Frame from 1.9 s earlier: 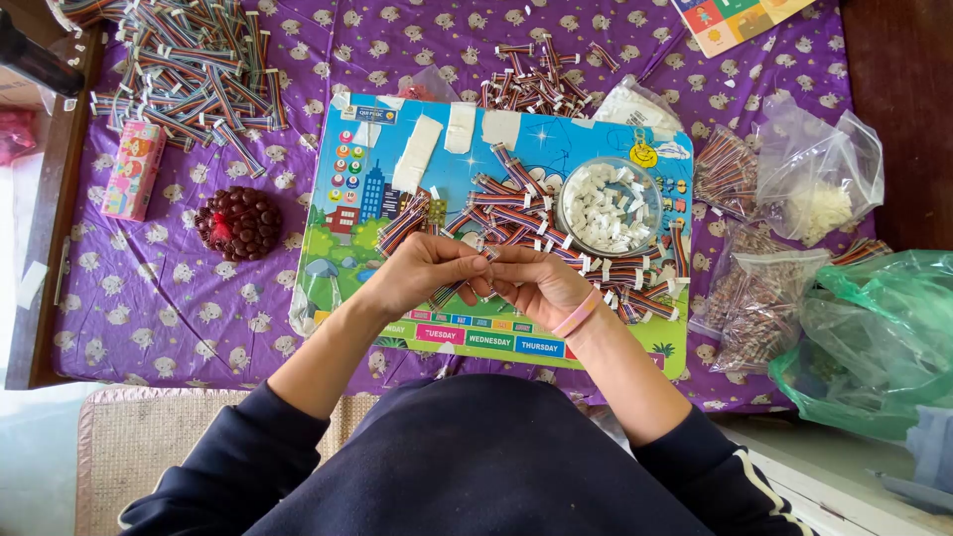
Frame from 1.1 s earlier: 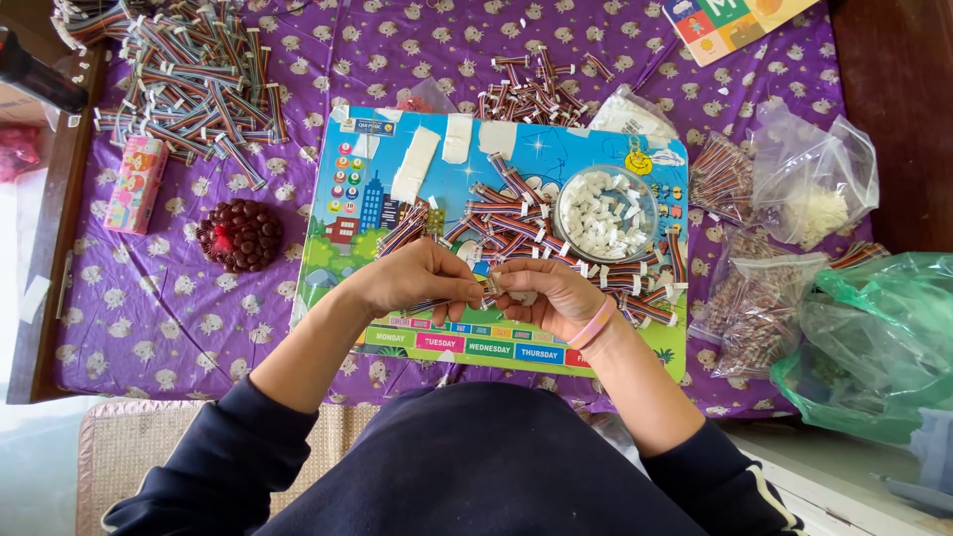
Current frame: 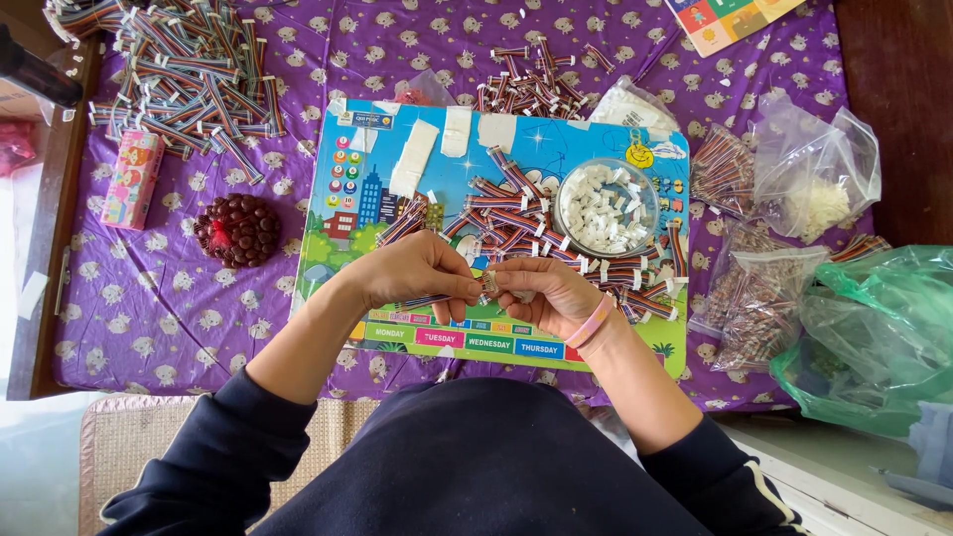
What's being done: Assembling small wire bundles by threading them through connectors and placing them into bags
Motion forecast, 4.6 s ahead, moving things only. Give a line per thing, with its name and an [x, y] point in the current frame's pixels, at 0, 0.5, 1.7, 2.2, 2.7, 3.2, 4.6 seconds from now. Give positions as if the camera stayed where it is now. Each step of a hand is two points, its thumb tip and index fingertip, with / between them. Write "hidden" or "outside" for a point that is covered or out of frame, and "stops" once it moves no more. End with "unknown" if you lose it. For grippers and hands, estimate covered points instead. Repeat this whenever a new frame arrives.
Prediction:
multicolored ribbon wire bundle: [424, 299] [421, 301] [472, 276] [484, 234] hidden hidden hidden
multicolored ribbon wire bundle: hidden hidden hidden [432, 269] [437, 248] [458, 235] [449, 280]
left hand: [476, 292]/[478, 304] [478, 295]/[481, 299] [468, 271]/[473, 288] [459, 218]/[459, 220] [445, 271]/[429, 285] [478, 247]/[477, 263] [490, 244]/[491, 254]
right hand: [505, 282]/[493, 273] [498, 288]/[491, 274] [484, 277]/[485, 267] [517, 241]/[517, 239] [492, 257]/[492, 259] [465, 278]/[467, 280] [496, 228]/[486, 223]

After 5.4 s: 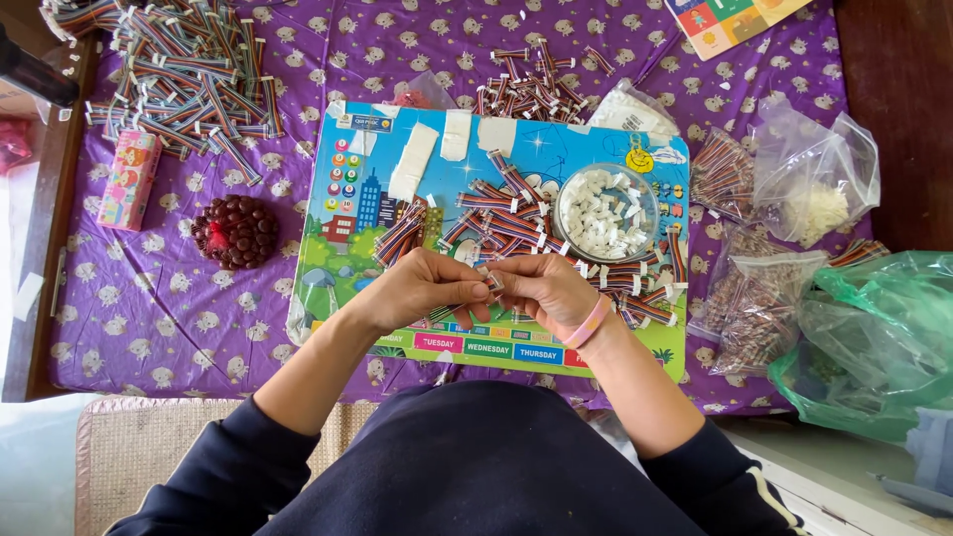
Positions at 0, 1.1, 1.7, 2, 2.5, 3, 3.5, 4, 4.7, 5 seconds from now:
multicolored ribbon wire bundle: [442, 310] [431, 299] [431, 298] [429, 301] [426, 300] [476, 286] [471, 284] [477, 283] [478, 279] [480, 262]
left hand: [489, 294]/[495, 301] [480, 292]/[484, 300] [478, 291]/[484, 298] [479, 291]/[485, 299] [476, 293]/[483, 299] [480, 288]/[482, 300] [481, 278]/[487, 288] [483, 263]/[485, 284] [479, 277]/[481, 298] [482, 268]/[471, 284]

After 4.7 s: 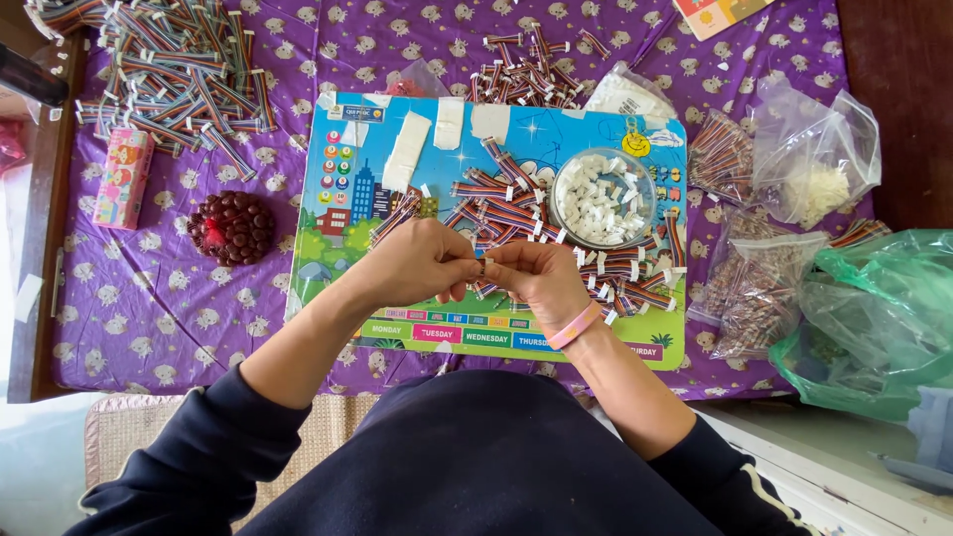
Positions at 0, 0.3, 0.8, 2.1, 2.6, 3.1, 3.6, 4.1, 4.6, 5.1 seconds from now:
multicolored ribbon wire bundle: [472, 268] [473, 252] [519, 233] hidden hidden hidden hidden hidden hidden hidden
multicolored ribbon wire bundle: hidden hidden [396, 235] [473, 231] [476, 276] [452, 282] [439, 288] [389, 287] [416, 303] [433, 307]
small white connector: [482, 264] [493, 252] [551, 230] hidden hidden hidden hidden hidden hidden hidden
small white connector: hidden hidden hidden hidden hidden hidden [446, 300] [427, 302] [454, 277] [484, 279]
left hand: [473, 267]/[475, 287] [476, 258]/[465, 274] [399, 262]/[379, 265] [486, 234]/[488, 240] [498, 246]/[507, 257] [492, 247]/[497, 251] [479, 253]/[484, 258] [406, 259]/[410, 263] [450, 279]/[457, 282] [480, 300]/[490, 301]
right hand: [481, 270]/[483, 258] [495, 262]/[492, 253] [556, 226]/[551, 225] [476, 277]/[471, 281] [499, 229]/[507, 255] [500, 222]/[487, 220] [514, 251]/[501, 230] [417, 311]/[432, 298] [455, 290]/[446, 285] [488, 279]/[475, 266]

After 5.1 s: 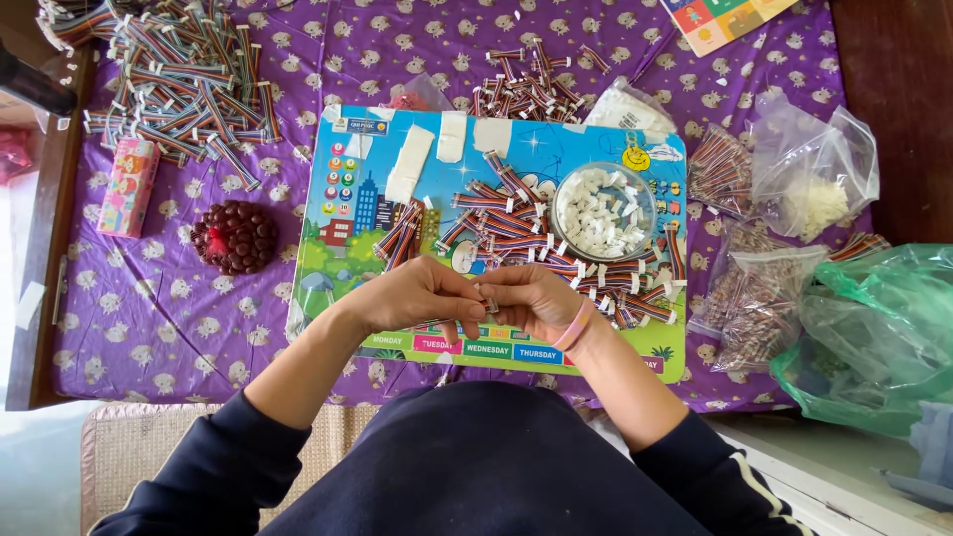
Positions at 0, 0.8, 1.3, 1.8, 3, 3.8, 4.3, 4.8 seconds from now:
multicolored ribbon wire bundle: [435, 322] [428, 306] [424, 307] [424, 305] [467, 293] stops
left hand: [482, 315]/[492, 316] [475, 297]/[478, 307] [473, 297]/[477, 308] [473, 300]/[473, 305] [472, 298]/[473, 309] [480, 279]/[483, 300] [475, 287]/[480, 305] [471, 284]/[472, 302]

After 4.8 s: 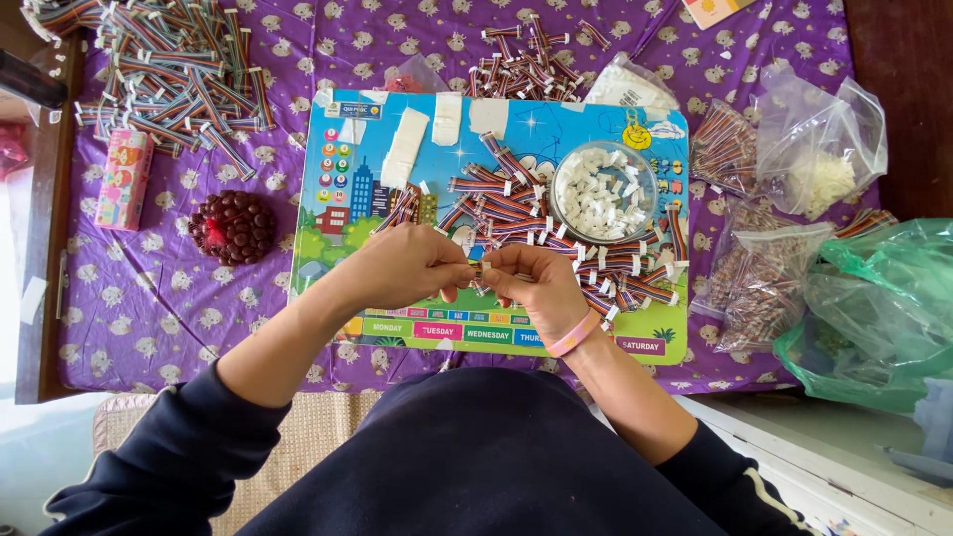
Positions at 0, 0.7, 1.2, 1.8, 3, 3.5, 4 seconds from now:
multicolored ribbon wire bundle: [471, 274] [514, 225] hidden hidden hidden hidden hidden
multicolored ribbon wire bundle: hidden [398, 214] [392, 217] [457, 245] [441, 301] [436, 318] [424, 303]
small white connector: [485, 266] [547, 219] hidden hidden hidden hidden hidden
small white connector: hidden hidden hidden hidden [485, 270] [490, 290] [490, 279]
left hand: [468, 267]/[469, 285] [402, 243]/[382, 249] [381, 252]/[379, 256] [465, 231]/[476, 237] [479, 280]/[487, 290] [485, 308]/[494, 313] [474, 294]/[478, 302]
right hand: [481, 274]/[482, 265] [545, 224]/[551, 218] [488, 247]/[485, 243] [465, 283]/[463, 291] [487, 280]/[480, 264] [486, 290]/[476, 276] [501, 282]/[489, 269]

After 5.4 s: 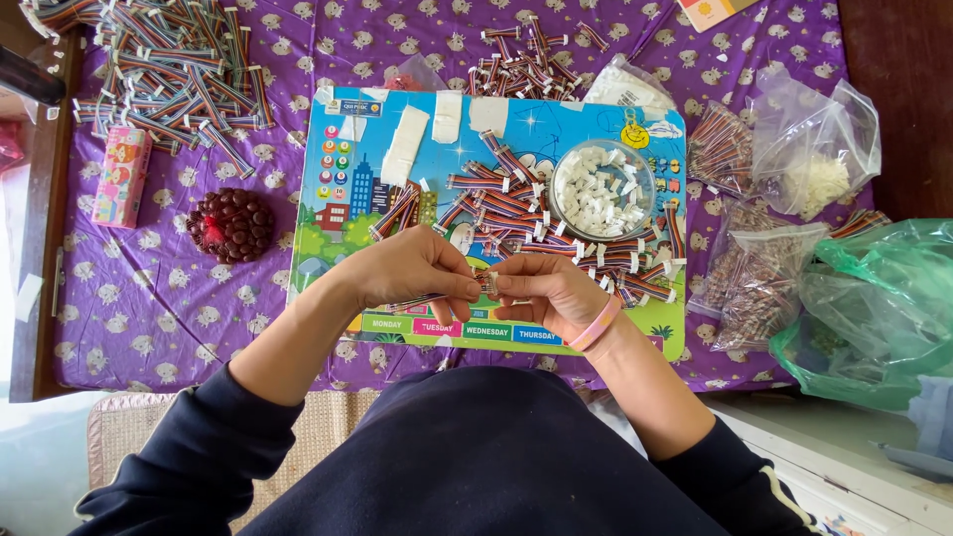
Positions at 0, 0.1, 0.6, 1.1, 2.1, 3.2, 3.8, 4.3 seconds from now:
multicolored ribbon wire bundle: [423, 301] [424, 301] [472, 279] [448, 270] [478, 264] [478, 268] stops
small white connector: [491, 280] [493, 280] [488, 278] [489, 254] [497, 257] [495, 261] [488, 271] [486, 267]
left hand: [478, 293]/[482, 299] [476, 294]/[480, 301] [476, 286]/[481, 299] [471, 242]/[479, 262] [472, 250]/[473, 262] [482, 264]/[486, 281] [476, 271]/[474, 292] [471, 268]/[479, 287]
right hand: [500, 281]/[489, 271] [503, 282]/[493, 274] [484, 285]/[486, 275] [490, 264]/[488, 257] [497, 263]/[493, 255] [497, 266]/[491, 255] [491, 274]/[488, 264] [483, 270]/[482, 259]

